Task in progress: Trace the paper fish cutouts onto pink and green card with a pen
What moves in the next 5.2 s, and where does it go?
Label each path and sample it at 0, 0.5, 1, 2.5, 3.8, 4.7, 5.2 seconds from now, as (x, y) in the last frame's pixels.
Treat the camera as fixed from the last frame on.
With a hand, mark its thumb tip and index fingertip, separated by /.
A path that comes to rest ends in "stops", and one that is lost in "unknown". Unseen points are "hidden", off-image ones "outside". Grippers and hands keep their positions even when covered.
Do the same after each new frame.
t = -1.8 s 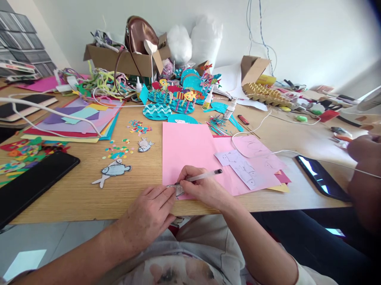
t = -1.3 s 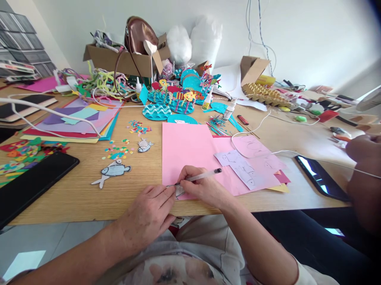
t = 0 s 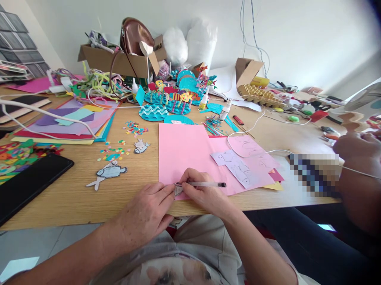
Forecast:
clear pen with black end: (202, 184) (203, 195) (204, 194) (209, 188) (212, 187) (214, 191) (215, 197)
left hand: (168, 211)/(178, 197) (169, 212)/(179, 196) (168, 212)/(179, 196) (170, 212)/(179, 196) (176, 210)/(182, 193) stops
right hand: (185, 185)/(182, 187) (185, 188)/(181, 191) (185, 188)/(182, 191) (191, 187)/(190, 190) (194, 187)/(190, 189) (197, 188)/(194, 190) (196, 189)/(195, 193)

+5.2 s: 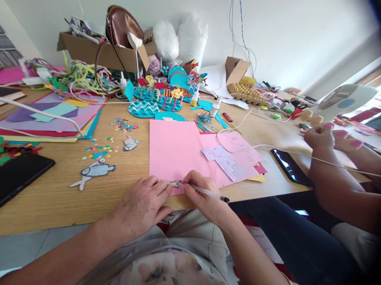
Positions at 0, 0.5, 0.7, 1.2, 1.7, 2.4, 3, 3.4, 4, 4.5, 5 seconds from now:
clear pen with black end: (204, 191) (204, 201) (203, 203) (206, 194) (205, 195) (203, 202) (206, 207) (207, 207) (204, 195) (201, 187) (207, 190)
right hand: (186, 184)/(185, 187) (186, 189)/(183, 192) (186, 191)/(182, 193) (186, 185)/(185, 187) (186, 186)/(184, 188) (186, 191)/(182, 192) (187, 194)/(185, 197) (188, 195)/(184, 198) (185, 192)/(183, 194) (183, 188)/(180, 191) (188, 190)/(186, 193)

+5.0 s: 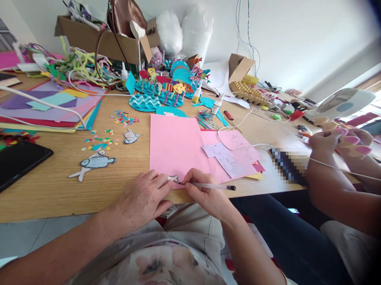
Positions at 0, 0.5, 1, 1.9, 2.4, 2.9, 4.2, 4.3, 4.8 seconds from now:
clear pen with black end: (207, 185) (208, 182) (205, 181) (201, 182) (200, 184) (199, 183) (193, 184) (202, 181) (195, 185)
left hand: (168, 199)/(172, 189) (168, 199)/(171, 189) (168, 199)/(171, 189) (164, 194)/(169, 191) (163, 187)/(169, 188) (161, 184)/(165, 190) stops
right hand: (188, 185)/(186, 187) (189, 182)/(187, 184) (187, 180)/(184, 182) (184, 183)/(181, 184) (182, 185)/(179, 187) (181, 185)/(178, 188) (177, 188)/(173, 189) (180, 185)/(177, 187) (176, 189)/(173, 190)

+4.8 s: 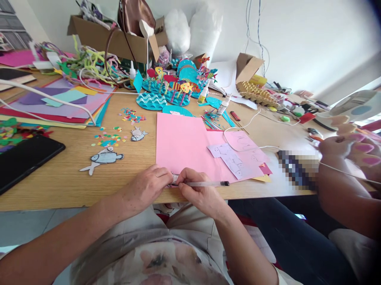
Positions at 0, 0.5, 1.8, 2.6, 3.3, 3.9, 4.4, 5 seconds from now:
clear pen with black end: (201, 184) (200, 186) (200, 190) (203, 186) (213, 183) (208, 184) (200, 184) (194, 185)
slim white paper fish cutout: (174, 178) (174, 178) (174, 178) (174, 179) (174, 178) (171, 180) (169, 180) (165, 180)
right hand: (183, 187)/(179, 188) (182, 187)/(177, 189) (179, 189)/(176, 192) (183, 188)/(179, 190) (187, 180)/(185, 183) (185, 177)/(183, 178) (178, 187)/(176, 191) (175, 186)/(171, 191)

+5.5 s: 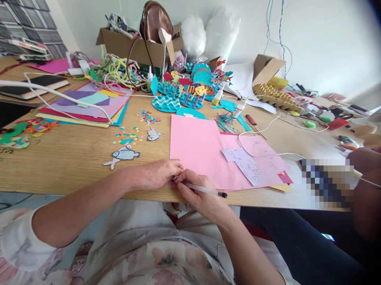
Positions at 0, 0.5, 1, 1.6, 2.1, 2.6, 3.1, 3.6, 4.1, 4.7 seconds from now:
clear pen with black end: (201, 188) (220, 188) (212, 191) (210, 190) (204, 170) (194, 166) (194, 166) (195, 164) (199, 163) (209, 185)
left hand: (174, 178)/(178, 187) (177, 176)/(186, 188) (179, 202)/(190, 205) (180, 196)/(186, 189) (178, 195)/(185, 189) (180, 195)/(186, 188) (179, 195)/(186, 187) (178, 195)/(186, 187) (178, 194)/(185, 191) (178, 195)/(187, 193)
right hand: (180, 184)/(175, 187) (200, 175)/(198, 174) (193, 175)/(190, 175) (192, 176)/(189, 176) (183, 177)/(181, 179) (179, 177)/(176, 179) (177, 176)/(173, 177) (178, 174)/(175, 176) (180, 173)/(178, 174) (197, 179)/(190, 171)

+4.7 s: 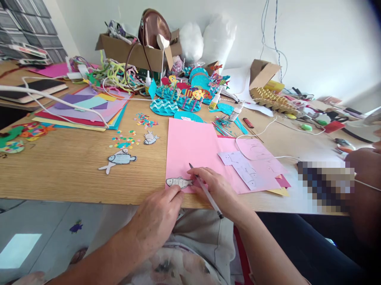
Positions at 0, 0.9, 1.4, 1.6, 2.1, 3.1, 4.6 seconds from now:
clear pen with black end: (205, 190) (213, 189) (224, 190) (224, 193) (212, 202) (212, 204) (212, 207)
slim white paper fish cutout: (178, 183) (186, 176) (153, 159) stops
left hand: (174, 201)/(184, 198) (175, 174)/(189, 168) (151, 159)/(156, 158) (154, 166)/(158, 164) (170, 195)/(177, 198) stops
right hand: (194, 183)/(186, 176) (199, 182)/(198, 170) (206, 177)/(201, 175) (202, 182)/(202, 183) (192, 195)/(191, 197) (191, 196)/(190, 199) (191, 199)/(190, 202)

